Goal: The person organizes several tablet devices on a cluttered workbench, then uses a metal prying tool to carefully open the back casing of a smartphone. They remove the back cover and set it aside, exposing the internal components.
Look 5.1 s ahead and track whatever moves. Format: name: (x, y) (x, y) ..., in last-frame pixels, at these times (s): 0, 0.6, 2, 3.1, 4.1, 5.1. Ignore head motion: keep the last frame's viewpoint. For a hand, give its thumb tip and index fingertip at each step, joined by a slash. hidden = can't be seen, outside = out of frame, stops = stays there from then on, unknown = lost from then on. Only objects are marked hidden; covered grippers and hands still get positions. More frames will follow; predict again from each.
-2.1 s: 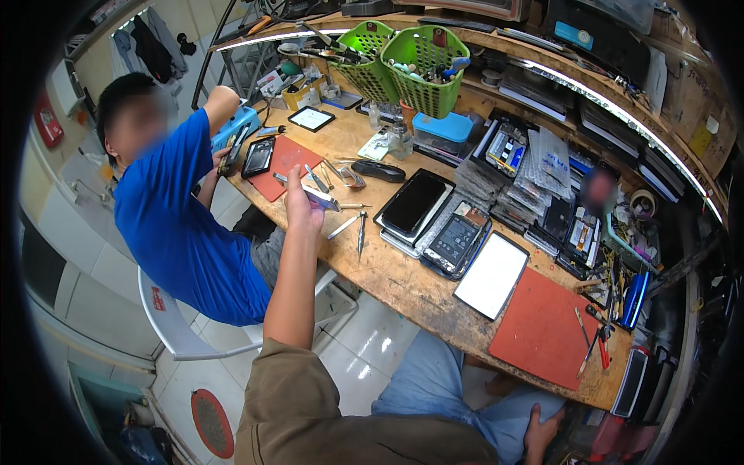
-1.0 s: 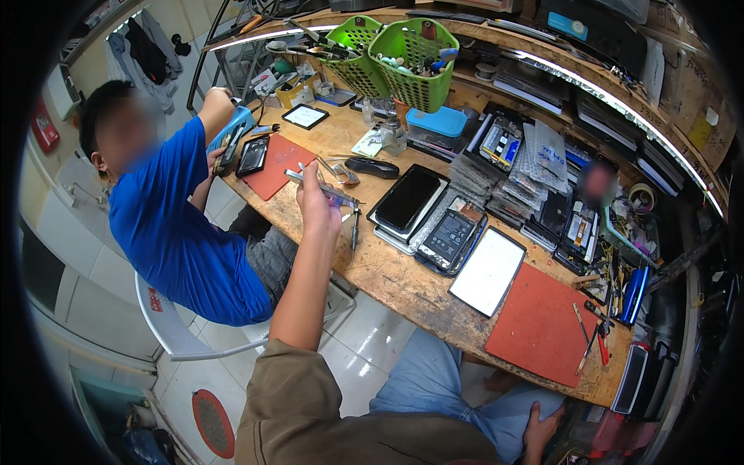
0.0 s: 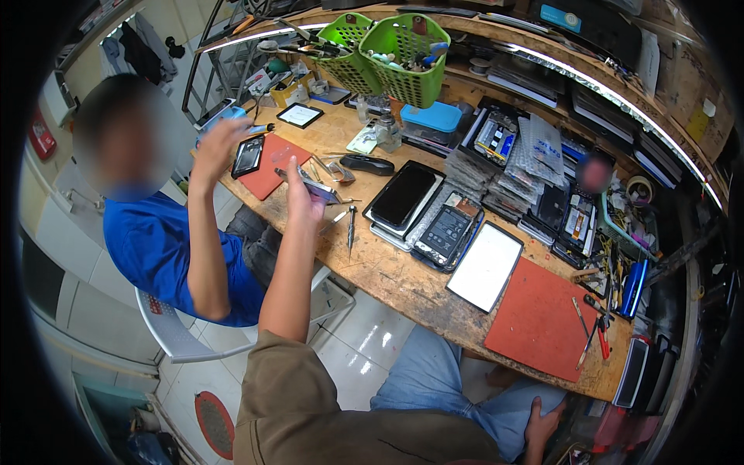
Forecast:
purple smartphone: (313, 186) (306, 175) (309, 143) stops
black smartphone with iridescent blue back: hidden hidden hidden (243, 97) (243, 97) (282, 249)
left hand: (292, 156)/(306, 162) (290, 153)/(296, 153) (392, 252)/(388, 254) (406, 264)/(403, 264) (330, 255)/(332, 235) (301, 262)/(300, 236)
right hand: (538, 402)/(566, 395) (539, 402)/(567, 396) (530, 389)/(552, 378) unknown

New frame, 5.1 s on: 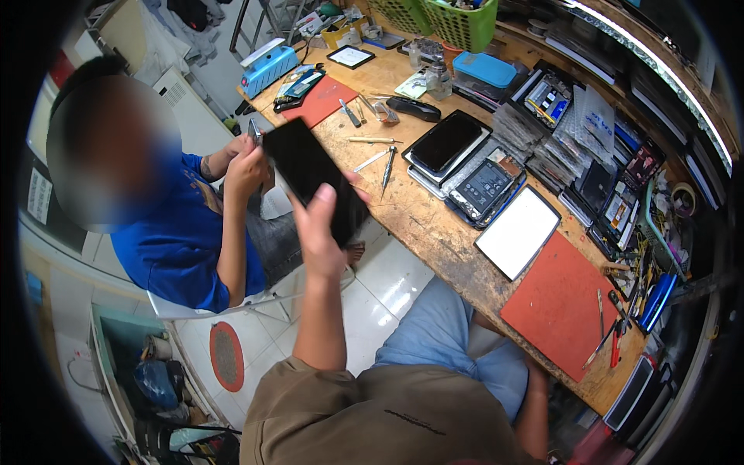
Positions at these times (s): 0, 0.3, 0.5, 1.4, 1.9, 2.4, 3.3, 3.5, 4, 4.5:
black smartphone with iridescent blue back: (314, 180) (460, 241) (489, 258) (582, 335) (551, 306) (551, 306) (550, 314) (545, 320) (550, 315) (547, 310)
thin metal prying tool: (601, 313) (601, 313) (601, 313) (601, 313) (601, 313) (601, 313) (601, 313) (601, 313) (623, 336) (554, 379)
flat metal blade with worn handle: (601, 344) (601, 344) (601, 344) (601, 344) (601, 344) (595, 335) (637, 335) stops
left hand: (328, 191)/(332, 166) (450, 242)/(469, 234) (494, 277)/(504, 257) (493, 334)/(490, 336) (549, 320)/(566, 312) (561, 312)/(572, 315) (563, 334)/(562, 331) (550, 333)/(558, 332) (556, 331)/(558, 330) (561, 326)/(566, 323)

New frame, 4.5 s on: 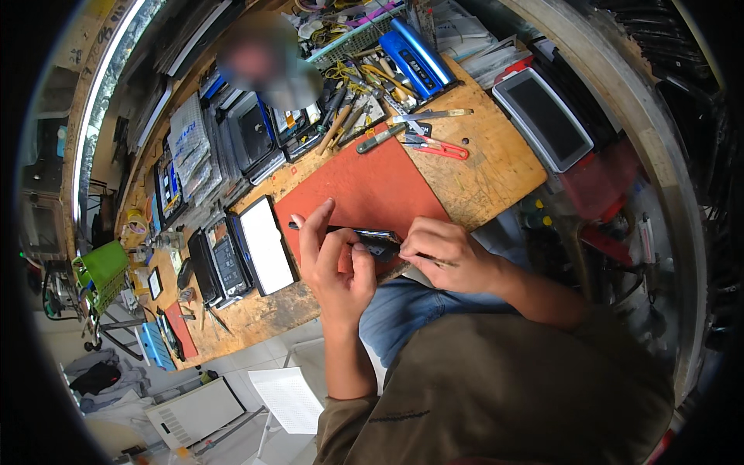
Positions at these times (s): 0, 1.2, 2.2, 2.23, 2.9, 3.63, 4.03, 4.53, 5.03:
black smartphone with iridescent blue back: (355, 236) (312, 219) (319, 209) (319, 209) (316, 203) (313, 218) (307, 223) (306, 222) (310, 217)
thin metal prying tool: (432, 259) (379, 178) (381, 172) (381, 172) (380, 171) (402, 157) (366, 206) (361, 211) (359, 199)
left hand: (354, 247)/(353, 239) (343, 219)/(292, 213) (351, 213)/(309, 210) (352, 212)/(310, 210) (351, 208)/(309, 205) (348, 216)/(310, 224) (349, 221)/(310, 230) (343, 229)/(308, 228) (344, 226)/(310, 225)
right hand: (407, 256)/(410, 253) (334, 213)/(343, 206) (345, 214)/(353, 201) (346, 213)/(354, 200) (343, 205)/(352, 194) (350, 193)/(358, 187) (339, 227)/(346, 220) (343, 231)/(346, 221) (348, 223)/(356, 216)

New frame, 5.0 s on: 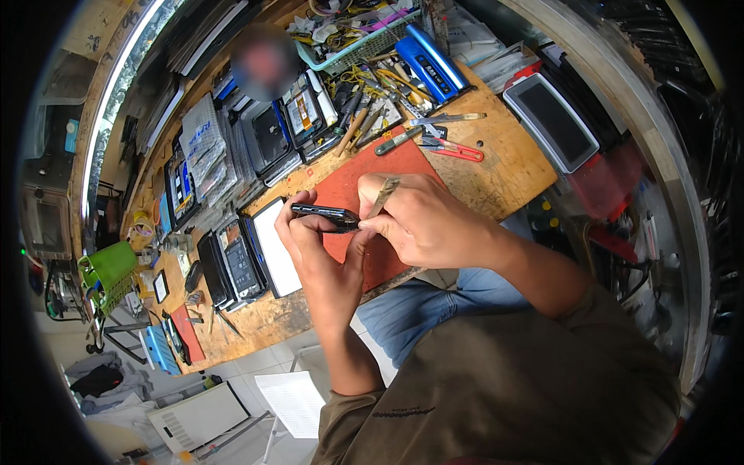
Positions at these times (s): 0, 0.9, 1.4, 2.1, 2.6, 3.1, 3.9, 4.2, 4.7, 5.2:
black smartphone with iridescent blue back: (330, 217) (326, 225) (334, 239) (334, 238) (335, 237) (334, 235) (339, 234) (339, 237) (340, 239) (338, 246)
thin metal prying tool: (381, 199) (412, 213) (433, 200) (407, 225) (402, 225) (417, 223) (407, 238) (405, 236) (403, 247) (439, 224)
left hand: (363, 227)/(331, 225) (357, 226)/(328, 234) (347, 247)/(322, 246) (345, 250)/(321, 244) (344, 252)/(321, 242) (343, 250)/(320, 239) (352, 253)/(326, 235) (353, 256)/(327, 238) (356, 259)/(331, 242) (347, 264)/(324, 249)
right hand: (371, 222)/(380, 215) (383, 225)/(393, 223) (401, 222)/(408, 218) (377, 236)/(388, 235) (381, 235)/(393, 232) (378, 237)/(389, 235) (380, 240)/(389, 238) (381, 242)/(392, 235) (390, 245)/(393, 242) (422, 231)/(428, 229)

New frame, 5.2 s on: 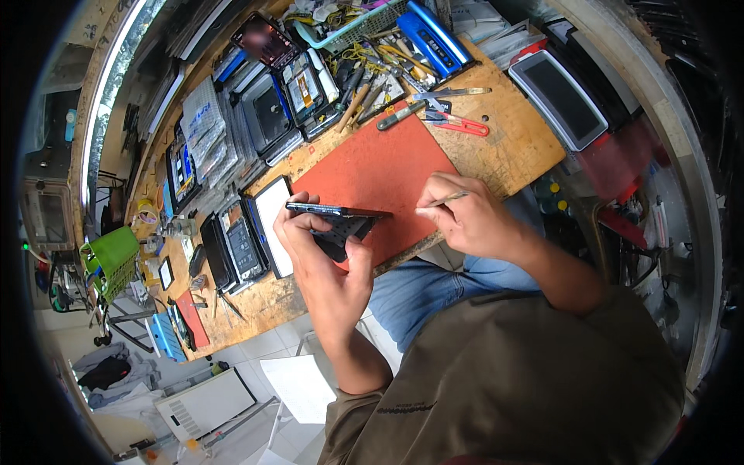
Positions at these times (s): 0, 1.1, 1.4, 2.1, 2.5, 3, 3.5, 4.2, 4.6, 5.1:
black smartphone with iridescent blue back: (338, 222) (338, 233) (337, 231) (347, 198) (353, 211) (361, 212) (362, 204) (362, 212) stops
thin metal prying tool: (443, 200) (408, 221) (410, 218) (421, 167) (414, 158) (405, 159) (417, 167) (445, 159) (428, 176) (420, 168)
left hand: (348, 240)/(323, 225) (347, 258)/(324, 239) (346, 257)/(324, 238) (302, 213)/(302, 205) (328, 220)/(325, 226) (352, 206)/(346, 208) (351, 211)/(344, 205) (350, 231)/(344, 213) (356, 237)/(344, 216) (354, 241)/(344, 217)
right hand: (425, 207)/(432, 205) (399, 223)/(404, 220) (399, 223)/(405, 218) (414, 185)/(421, 180) (400, 185)/(405, 182) (403, 187)/(401, 180) (410, 191)/(414, 186) (435, 164)/(437, 157) (414, 190)/(419, 182) (405, 185)/(415, 174)

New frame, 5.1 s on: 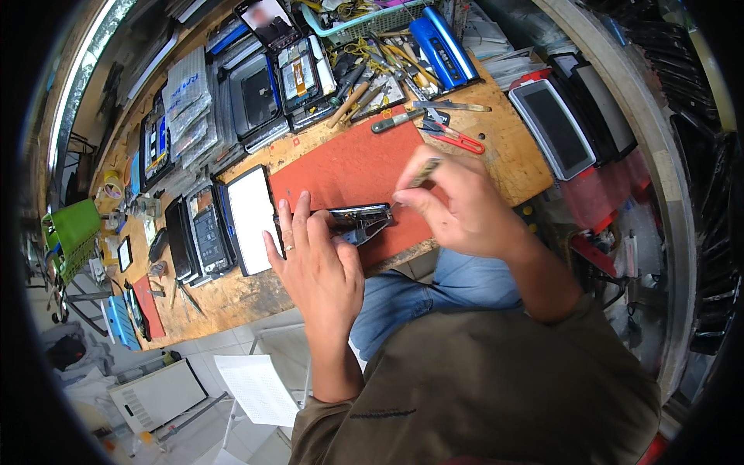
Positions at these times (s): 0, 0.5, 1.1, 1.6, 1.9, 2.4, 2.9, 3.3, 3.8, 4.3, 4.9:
black smartphone with iridescent blue back: (345, 220) (345, 228) (345, 224) (347, 228) (347, 229) (348, 230) (348, 232) (348, 229) (336, 229) (333, 211) (332, 215)
thin metal prying tool: (420, 178) (413, 208) (425, 191) (445, 213) (429, 223) (447, 213) (443, 187) (415, 206) (394, 213) (384, 185) (381, 193)
left hand: (333, 244)/(325, 218) (335, 254)/(328, 226) (337, 252)/(328, 222) (337, 256)/(328, 226) (338, 259)/(329, 229) (339, 260)/(332, 231) (339, 262)/(331, 232) (336, 254)/(332, 232) (393, 220)/(381, 213) (385, 215)/(368, 193) (382, 216)/(367, 203)
right hand: (401, 193)/(414, 184) (398, 217)/(408, 210) (410, 202)/(416, 192) (423, 216)/(430, 210) (409, 226)/(416, 219) (421, 220)/(429, 211) (424, 208)/(425, 194) (405, 230)/(410, 224) (404, 219)/(403, 209) (394, 194)/(397, 188) (393, 199)/(396, 193)

